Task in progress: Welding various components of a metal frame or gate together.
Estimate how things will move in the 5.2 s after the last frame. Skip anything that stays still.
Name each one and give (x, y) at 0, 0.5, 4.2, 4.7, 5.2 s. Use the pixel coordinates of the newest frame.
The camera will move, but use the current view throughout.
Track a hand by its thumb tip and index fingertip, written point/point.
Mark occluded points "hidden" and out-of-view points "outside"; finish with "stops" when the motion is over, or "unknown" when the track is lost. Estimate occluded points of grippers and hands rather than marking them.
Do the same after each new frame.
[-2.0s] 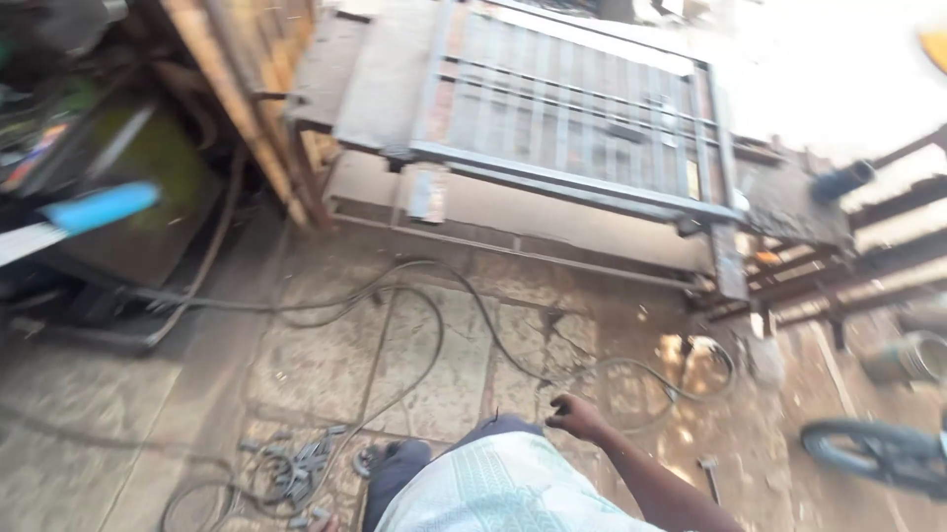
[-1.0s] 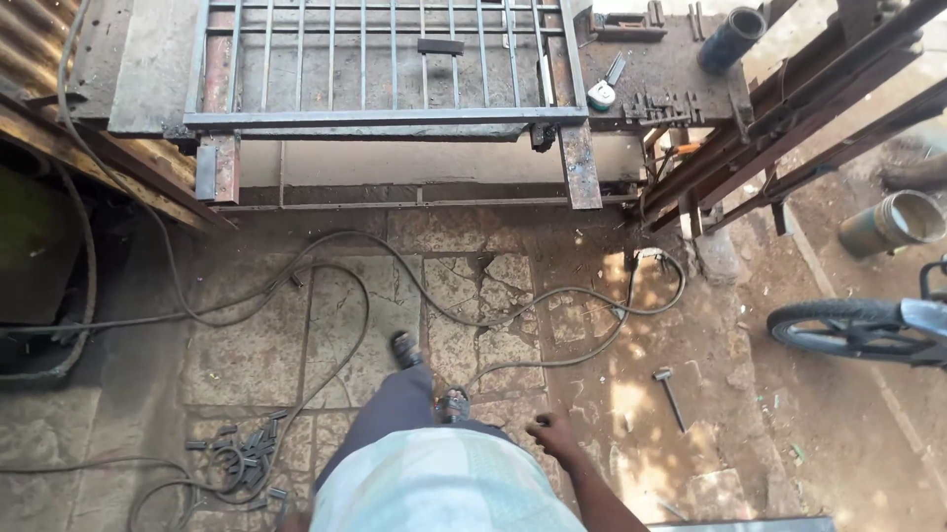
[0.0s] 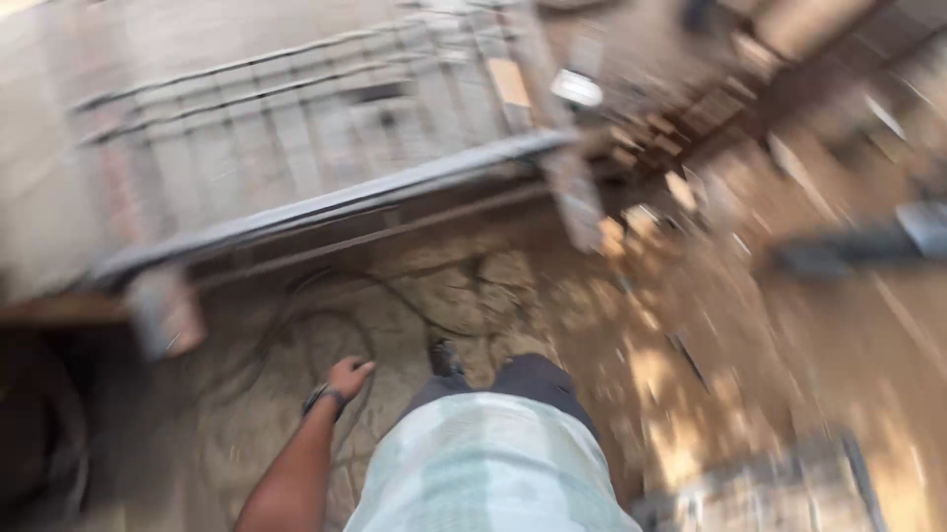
welding electrode holder with cable: hidden hidden outside (274, 436) (476, 454)
left hand: (375, 362)/(364, 359) (383, 477)/(384, 486) unknown
right hand: (572, 430)/(571, 429) (599, 347)/(599, 341) outside (263, 458)/(266, 454) (443, 494)/(499, 479)

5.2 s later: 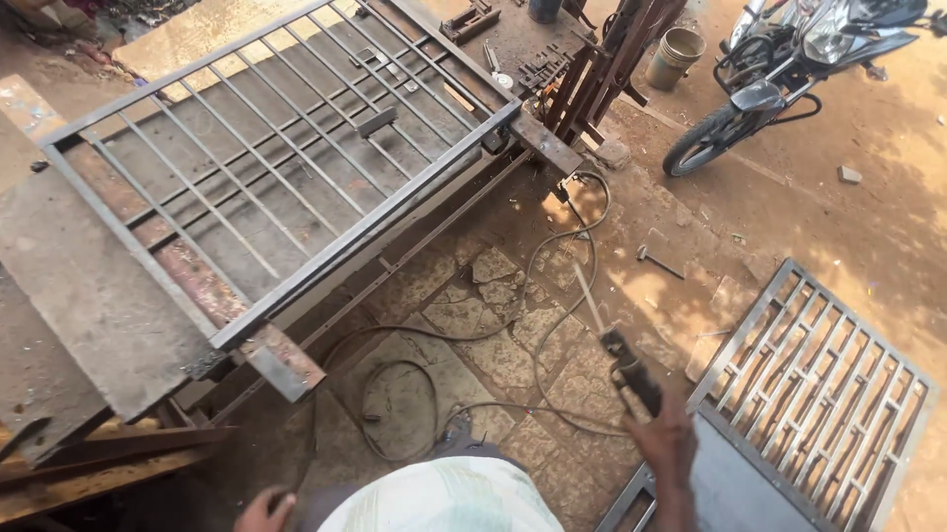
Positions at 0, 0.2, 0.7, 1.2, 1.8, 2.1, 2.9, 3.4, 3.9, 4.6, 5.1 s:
welding electrode holder with cable: (633, 372) (622, 365) (658, 337) (640, 242) (622, 198) (622, 207) (587, 162) (584, 158) (587, 165) (581, 187) (580, 187)
short grey metal bar: (379, 123) (379, 123) (379, 123) (394, 154) (483, 175) (502, 180) stops
right hand: (626, 417)/(662, 378) (616, 405)/(646, 372) (642, 372)/(667, 344) (625, 276)/(653, 246) (609, 229)/(622, 210) (609, 235)/(619, 221) (578, 198)/(601, 157) (578, 194)/(597, 149) (583, 202)/(599, 158) (582, 223)/(592, 179) (578, 224)/(589, 175)

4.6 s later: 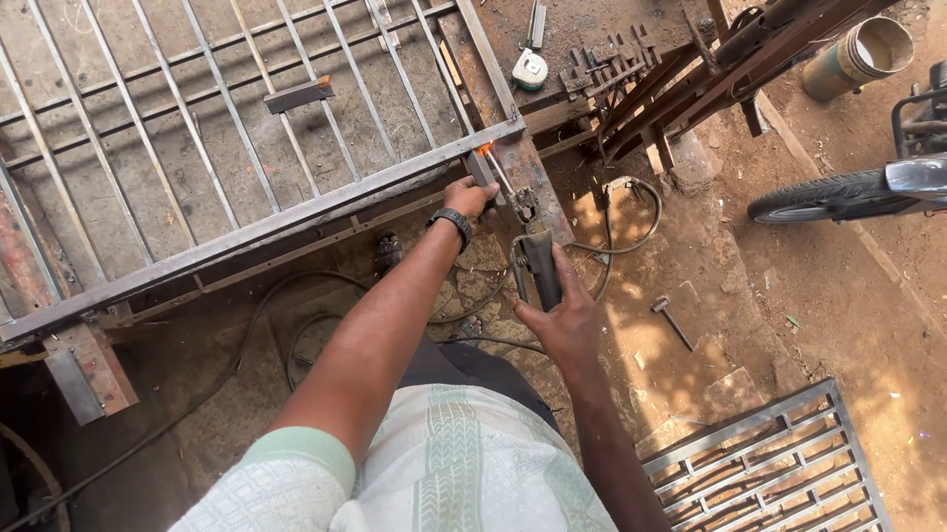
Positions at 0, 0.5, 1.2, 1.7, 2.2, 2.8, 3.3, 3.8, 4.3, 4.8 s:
short grey metal bar: (484, 176) (483, 177) (490, 179) (492, 181) (491, 180) (491, 177) (498, 169) stops
left hand: (497, 186)/(495, 184) (498, 188)/(492, 185) (498, 192)/(494, 187) (500, 192)/(489, 188) (501, 192)/(489, 188) (503, 191)/(492, 187) (508, 190)/(493, 185) (515, 192)/(482, 185) (516, 191)/(472, 186) (515, 190)/(467, 185)

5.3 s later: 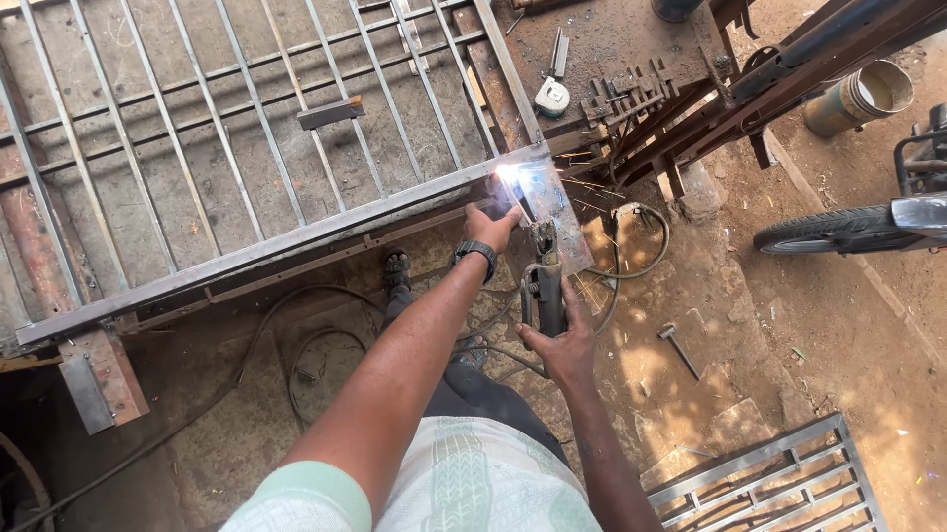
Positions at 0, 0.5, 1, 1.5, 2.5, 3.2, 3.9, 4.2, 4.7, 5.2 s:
welding electrode holder with cable: (546, 282) (554, 281) (540, 280) (537, 283) (537, 278) (533, 275) (541, 263) (546, 257) stops
left hand: (519, 213)/(471, 206) (512, 212)/(462, 206) (479, 285)/(450, 271) (338, 402)/(309, 405) (348, 391)/(316, 388) (352, 379)/(320, 374) (348, 384)/(318, 380) (348, 384)/(317, 379) (350, 382)/(319, 377) (378, 334)/(361, 321)
right hand: (517, 329)/(562, 276) (525, 330)/(571, 276) (524, 333)/(560, 277) (521, 332)/(554, 274) (518, 328)/(556, 272) (518, 324)/(554, 269) (522, 314)/(561, 258) (527, 311)/(569, 253) (529, 308)/(570, 251) (528, 303)/(567, 244)

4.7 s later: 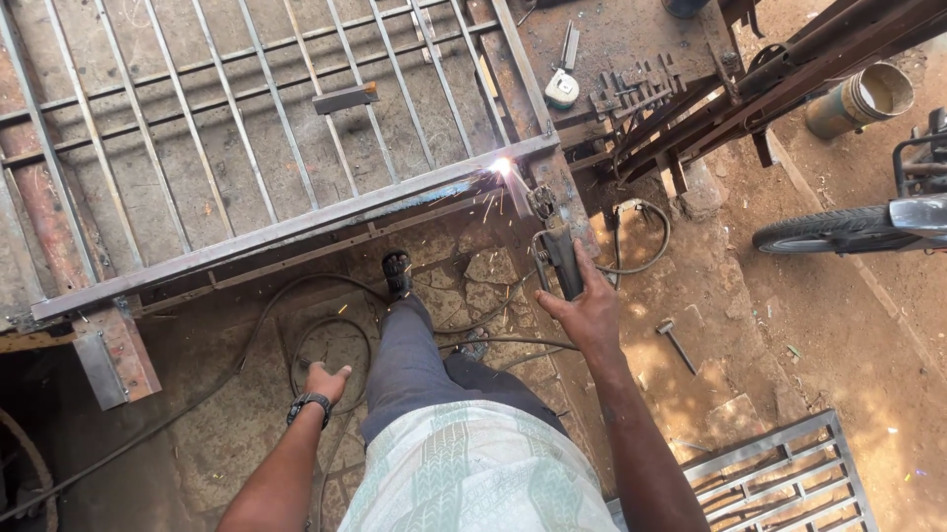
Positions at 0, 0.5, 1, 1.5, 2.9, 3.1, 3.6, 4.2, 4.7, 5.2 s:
welding electrode holder with cable: (556, 247) (554, 243) (555, 240) (610, 196) (593, 189) stops
left hand: (349, 368)/(318, 362) (380, 320)/(363, 307) (364, 129)/(358, 88) (362, 133)/(364, 104) (362, 131)/(354, 107) (360, 132)/(353, 105) (363, 129)/(356, 114) (362, 128)/(361, 109) stops
right hand: (535, 298)/(578, 242) (534, 292)/(576, 235) (539, 291)/(578, 233) (584, 248)/(635, 196) (572, 241)/(616, 186) stops

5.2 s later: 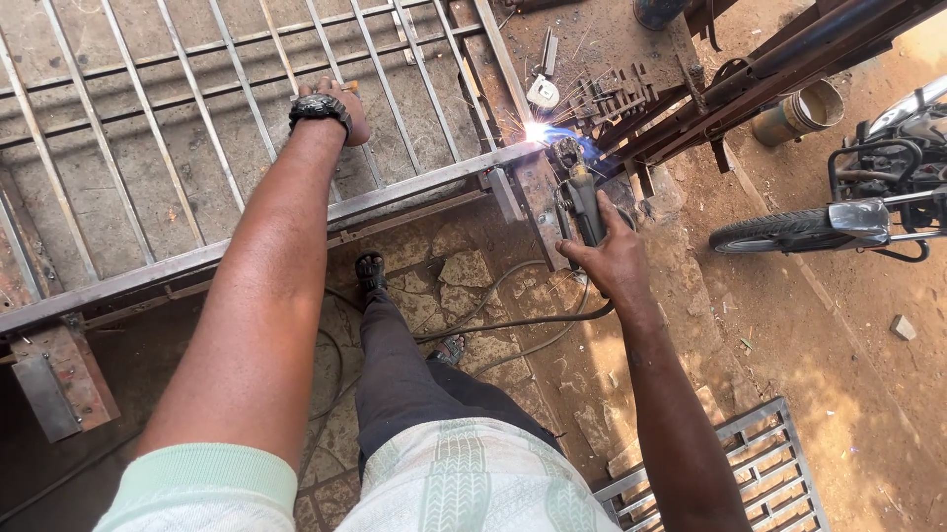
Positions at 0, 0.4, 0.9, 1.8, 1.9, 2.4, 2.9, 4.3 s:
welding electrode holder with cable: (580, 197) (580, 195) (580, 191) (578, 186) (579, 185) (582, 171) (498, 228) (226, 385)
short metal bar with rusty tip: (329, 92) (329, 92) (329, 92) (329, 92) (329, 92) (318, 30) (261, 133) (159, 337)
left hand: (349, 128)/(346, 105) (350, 125)/(347, 97) (352, 124)/(348, 96) (349, 121)/(346, 94) (347, 119)/(343, 95) (335, 44)/(336, 33) (245, 115)/(240, 118) (202, 334)/(194, 320)
right hand: (558, 250)/(605, 195) (560, 247)/(604, 193) (561, 246)/(605, 192) (560, 237)/(603, 182) (560, 233)/(600, 177) (542, 226)/(601, 165) (453, 276)/(523, 221) (220, 453)/(253, 368)

